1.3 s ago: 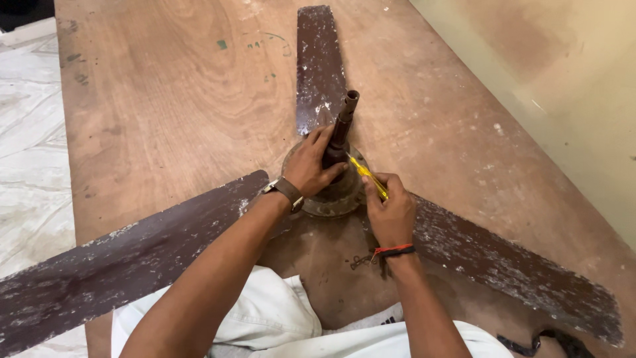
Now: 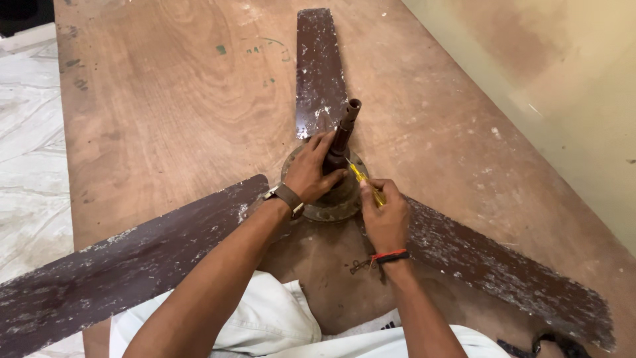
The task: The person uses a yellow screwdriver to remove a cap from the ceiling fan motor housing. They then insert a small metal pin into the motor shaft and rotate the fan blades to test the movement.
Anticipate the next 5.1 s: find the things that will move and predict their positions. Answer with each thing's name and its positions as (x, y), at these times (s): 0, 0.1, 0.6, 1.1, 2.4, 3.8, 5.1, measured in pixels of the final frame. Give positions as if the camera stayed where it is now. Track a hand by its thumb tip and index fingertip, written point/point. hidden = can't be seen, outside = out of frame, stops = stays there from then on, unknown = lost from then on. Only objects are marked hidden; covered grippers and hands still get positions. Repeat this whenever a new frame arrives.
right hand: (364, 182)/(372, 182) (363, 185)/(366, 189) (360, 187)/(369, 182) (359, 184)/(368, 181) (354, 188)/(365, 180) (353, 186)/(362, 182) (360, 183)/(354, 183)

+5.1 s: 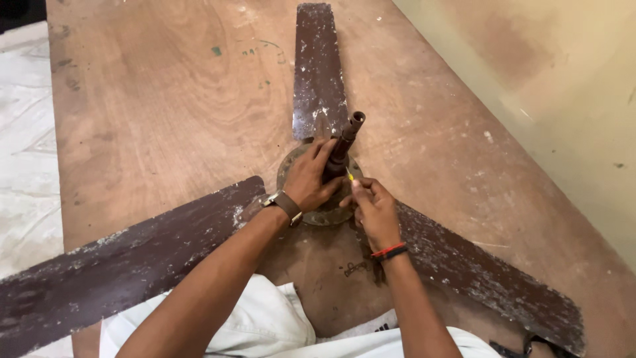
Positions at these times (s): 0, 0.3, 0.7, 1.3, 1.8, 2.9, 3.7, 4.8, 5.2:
yellow screwdriver: (353, 180) (357, 188) (357, 186) (355, 179) (359, 188) (367, 179) (381, 203) (311, 266) (311, 282)
left hand: (341, 181)/(334, 139) (341, 182)/(334, 140) (341, 183)/(335, 139) (340, 183)/(336, 139) (336, 176)/(333, 134) (337, 177)/(330, 135) (342, 179)/(333, 131) (301, 269)/(300, 251) (302, 270)/(301, 254)
right hand: (356, 184)/(351, 184) (351, 187)/(355, 181) (353, 185)/(359, 180) (356, 182)/(353, 183) (365, 178)/(347, 181) (366, 182)/(365, 173) (377, 209)/(384, 199) (316, 273)/(322, 268) (361, 265)/(369, 252)

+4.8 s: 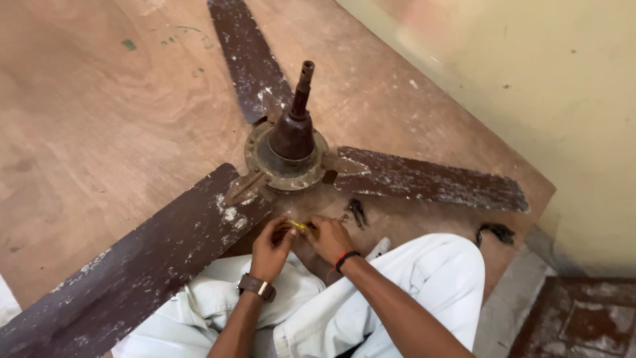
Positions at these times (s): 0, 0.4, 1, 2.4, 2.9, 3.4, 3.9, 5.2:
yellow screwdriver: (300, 227) (304, 239) (301, 244) (295, 243) (291, 239) (297, 224) (306, 219) (324, 221)
dark metal shackle with rubber roller: (357, 212) (357, 212) (356, 208) (284, 220) (273, 214) (268, 214) (270, 216) (292, 228)
left hand: (293, 231)/(287, 217) (294, 232)/(288, 219) (290, 231)/(287, 218) (281, 222)/(285, 219) (274, 222)/(276, 210) (273, 222)/(269, 206) (279, 224)/(270, 208) (288, 228)/(295, 226)
right hand: (307, 230)/(310, 226) (340, 215)/(344, 202) (355, 219)/(363, 202) (304, 222)/(297, 223) (297, 248)/(303, 241) (299, 236)/(303, 222) (310, 227)/(313, 213) (304, 227)/(303, 220)

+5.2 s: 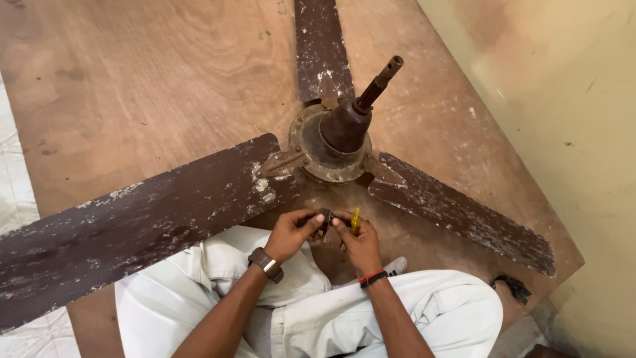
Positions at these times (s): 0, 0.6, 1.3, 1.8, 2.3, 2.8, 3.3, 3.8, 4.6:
yellow screwdriver: (355, 221) (355, 219) (349, 218) (350, 215) (350, 215) (351, 215) (335, 220) (357, 202) (368, 190)
dark metal shackle with rubber roller: (325, 219) (325, 219) (324, 219) (324, 219) (324, 218) (319, 212) (316, 209) (314, 212) (384, 50)
left hand: (319, 218)/(323, 218) (315, 216)/(322, 224) (317, 226)/(321, 213) (318, 228)/(322, 215) (319, 227)/(321, 211) (315, 219)/(316, 201) (313, 216)/(316, 198) (314, 221)/(312, 195) (386, 65)/(376, 39)
right hand: (335, 221)/(333, 215) (337, 219)/(336, 219) (335, 220)/(337, 213) (336, 217)/(336, 218) (338, 218)/(335, 215) (345, 220)/(349, 206) (337, 231)/(337, 213) (348, 205)/(350, 196) (360, 196)/(364, 189)

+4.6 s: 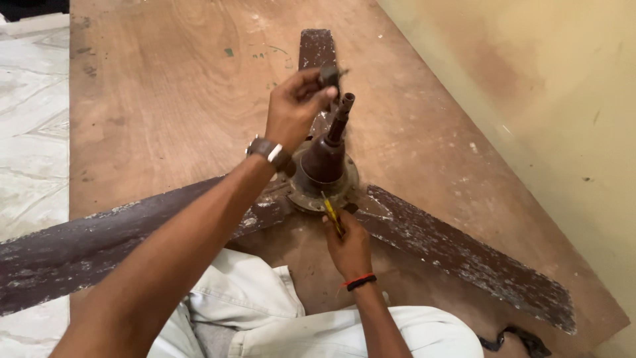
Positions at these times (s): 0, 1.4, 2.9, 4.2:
yellow screwdriver: (332, 214) (325, 217) (301, 267) (301, 267)
dark metal shackle with rubber roller: (330, 80) (354, 82) (356, 83) (360, 83)
small metal bolt pin: (342, 254) (342, 254) (342, 254) (407, 174)
left hand: (331, 93)/(324, 71) (355, 92)/(350, 70) stops
right hand: (326, 220)/(332, 213) (319, 220)/(325, 222) (351, 239)/(350, 234) (421, 189)/(418, 184)

